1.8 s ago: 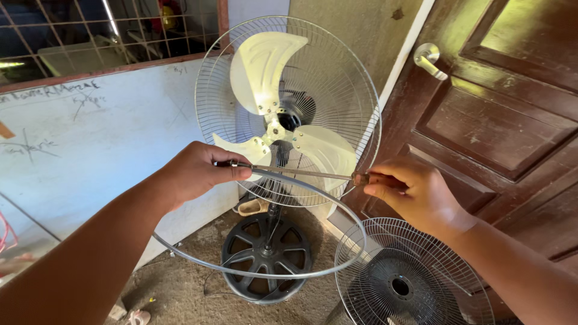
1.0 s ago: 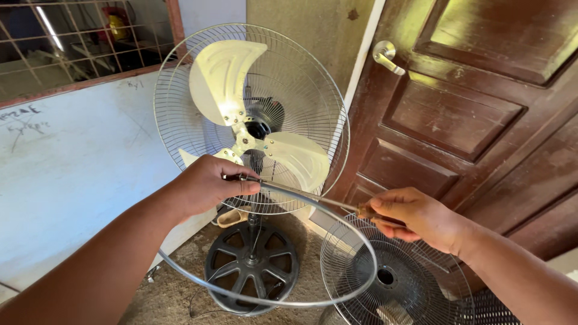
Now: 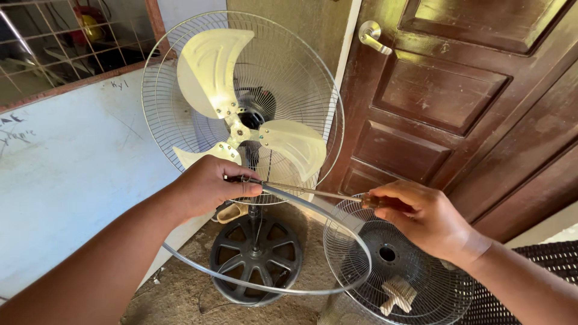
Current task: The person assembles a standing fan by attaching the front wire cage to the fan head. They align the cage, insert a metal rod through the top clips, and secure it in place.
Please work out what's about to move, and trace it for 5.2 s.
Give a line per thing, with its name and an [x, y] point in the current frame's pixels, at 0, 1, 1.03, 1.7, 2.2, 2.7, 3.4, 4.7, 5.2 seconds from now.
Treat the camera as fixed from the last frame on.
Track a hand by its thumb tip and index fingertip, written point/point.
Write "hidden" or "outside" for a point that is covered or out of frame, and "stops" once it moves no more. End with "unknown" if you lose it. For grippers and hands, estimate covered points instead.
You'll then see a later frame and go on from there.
metal fan guard clamp ring: [278, 193] [263, 195] [261, 193] [253, 183] [252, 187] [244, 180] [240, 178] [240, 189] [240, 191]
screwdriver with amber handle: [345, 198] [336, 200] [333, 198] [319, 189] [319, 189] [309, 186] [313, 184] [318, 204] [313, 202]
left hand: [258, 192]/[258, 183] [245, 194]/[248, 185] [244, 192]/[245, 183] [235, 180]/[236, 175] [233, 186]/[235, 180] [222, 179]/[224, 174] [219, 180]/[223, 173] [218, 190]/[224, 183] [221, 192]/[219, 189]
right hand: [378, 213]/[371, 195] [365, 195]/[352, 204] [362, 202]/[352, 204] [345, 202]/[349, 197] [351, 182]/[339, 195] [336, 178]/[331, 197] [347, 171]/[341, 193] [348, 196]/[346, 220] [347, 204]/[345, 213]

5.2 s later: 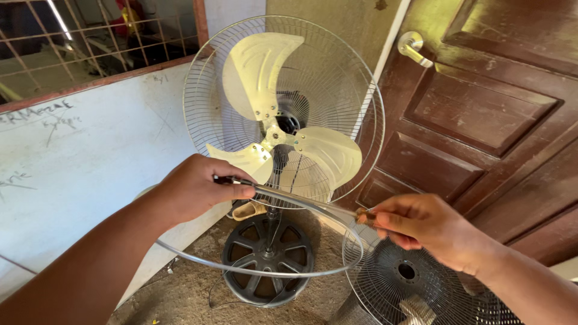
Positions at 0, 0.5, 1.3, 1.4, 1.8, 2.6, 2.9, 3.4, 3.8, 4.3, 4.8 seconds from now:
metal fan guard clamp ring: [273, 194] [274, 198] [277, 212] [279, 212] [285, 203] [284, 223] [286, 198] [292, 211] [292, 202] [298, 196] [301, 189]
screwdriver with amber handle: [343, 211] [348, 194] [346, 209] [350, 218] [362, 238] [360, 242] [356, 216] [367, 227] [361, 200] [370, 222] [374, 226]
left hand: [255, 194]/[251, 190] [254, 199]/[256, 190] [263, 213]/[256, 207] [260, 215]/[259, 207] [265, 206]/[267, 201] [269, 221]/[262, 211] [268, 200]/[264, 192] [278, 211]/[270, 203] [281, 204]/[271, 197] [283, 198]/[274, 192] [278, 193]/[278, 190]
right hand: [380, 218]/[376, 226] [384, 205]/[378, 190] [381, 223]/[377, 202] [379, 232]/[371, 219] [405, 244]/[387, 258] [392, 239]/[380, 264] [382, 237]/[383, 221] [396, 221]/[387, 243] [392, 215]/[386, 199] [395, 247]/[391, 240] [394, 219]/[392, 254]

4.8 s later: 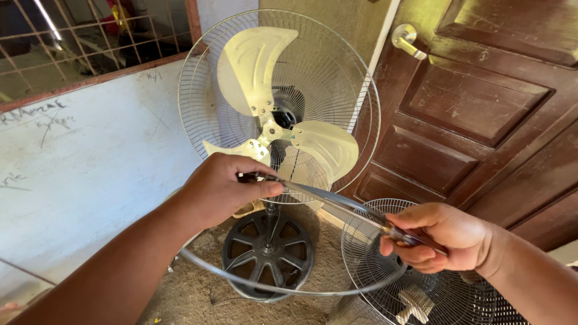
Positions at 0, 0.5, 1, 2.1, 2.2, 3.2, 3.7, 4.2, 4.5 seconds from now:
metal fan guard clamp ring: [298, 187] [296, 213] [288, 197] [321, 198] [329, 199] [337, 223] [337, 223] [342, 231] [349, 211]
screwdriver with amber handle: [372, 223] [374, 232] [376, 247] [397, 220] [404, 220] [414, 234] [418, 230] [412, 250] [418, 226]
left hand: [274, 192]/[275, 188] [284, 214]/[274, 207] [270, 201]/[262, 194] [304, 197]/[300, 188] [312, 200]/[309, 190] [321, 226]/[313, 215] [319, 228]/[316, 215] [320, 233]/[318, 217] [308, 202]/[299, 196]
right hand: [392, 215]/[391, 251] [393, 221]/[391, 244] [394, 261]/[411, 285] [423, 245]/[416, 220] [434, 242]/[425, 219] [448, 251]/[437, 230] [456, 257]/[446, 234] [462, 293]/[457, 274] [456, 255]/[441, 237]

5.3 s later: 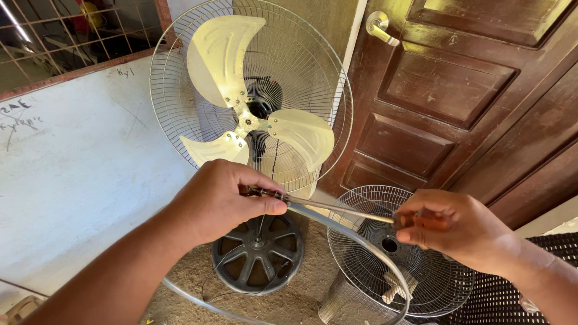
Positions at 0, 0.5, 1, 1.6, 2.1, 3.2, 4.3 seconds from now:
metal fan guard clamp ring: [302, 210] [299, 202] [297, 214] [300, 225] [300, 209] [293, 191] [292, 205]
screwdriver with amber handle: [372, 217] [373, 214] [371, 219] [383, 244] [373, 233] [364, 197] [364, 209]
left hand: [286, 211]/[282, 197] [282, 205]/[275, 191] [282, 215]/[279, 200] [284, 224]/[284, 208] [281, 215]/[278, 201] [273, 196]/[269, 190] [276, 209]/[269, 207]
right hand: [401, 238]/[397, 226] [407, 237]/[405, 219] [410, 240]/[411, 221] [408, 239]/[410, 263] [397, 241]/[389, 249] [400, 225]/[405, 197] [391, 218]/[388, 211]

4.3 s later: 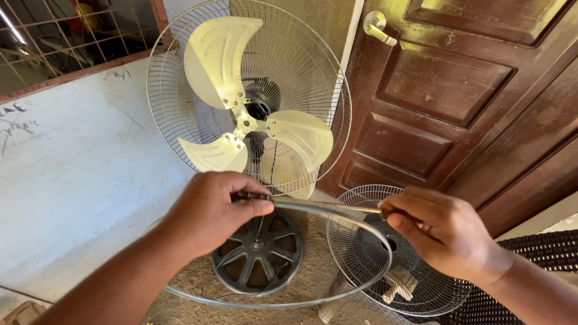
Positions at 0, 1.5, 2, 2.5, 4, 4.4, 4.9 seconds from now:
metal fan guard clamp ring: [289, 206] [296, 187] [296, 186] [298, 207] [307, 220] [314, 230] [329, 219]
screwdriver with amber handle: [361, 209] [364, 219] [364, 201] [365, 207] [432, 301] [413, 316] [458, 258]
front wire fan cage: [396, 250] [396, 250] [396, 250] [396, 250] [396, 250] [395, 241] [412, 219]
left hand: [273, 210]/[266, 207] [273, 192]/[269, 190] [278, 190]/[273, 184] [283, 211]/[274, 208] [295, 223]/[288, 219] [306, 231]/[293, 221] [318, 217]/[319, 214]
right hand: [388, 217]/[386, 210] [388, 246]/[388, 241] [388, 215]/[380, 207] [400, 223]/[395, 210] [408, 302]/[412, 313] [397, 308]/[391, 311] [427, 256]/[428, 262]

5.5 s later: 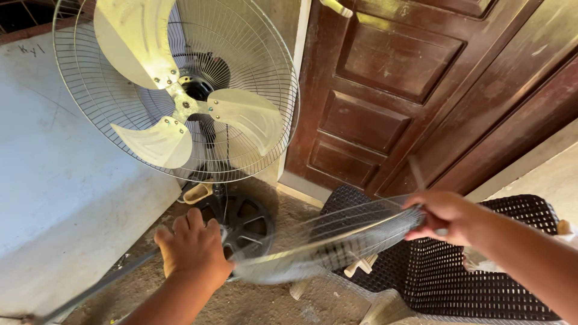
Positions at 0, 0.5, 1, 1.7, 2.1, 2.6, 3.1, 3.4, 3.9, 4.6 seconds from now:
metal fan guard clamp ring: [117, 274] [263, 200] [252, 216] [253, 215] [271, 189] [265, 130] [242, 106] [250, 102] [286, 123] [290, 116]
screwdriver with amber handle: [422, 188] [353, 200] [353, 198] [349, 245] [337, 259] stops
front wire fan cage: [330, 242] [284, 254] [262, 231] [260, 227] [279, 221] [270, 225] [272, 199] [266, 201] [270, 214] [263, 260]
left hand: [231, 270]/[206, 234] [282, 254]/[263, 258] [261, 248]/[239, 249] [254, 247]/[234, 248] [269, 229]/[247, 226] [238, 129]/[233, 116] [219, 107]/[222, 106] [222, 101]/[226, 103] [266, 116]/[267, 114] [252, 119]/[233, 115]
right hand: [410, 207]/[419, 218] [344, 223]/[354, 228] [342, 202]/[343, 226] [342, 250]/[342, 255] [318, 196]/[317, 189] [339, 132]/[355, 158] [356, 110]/[366, 133] [354, 106]/[357, 128] [302, 127]/[326, 149] [343, 217]/[361, 210]

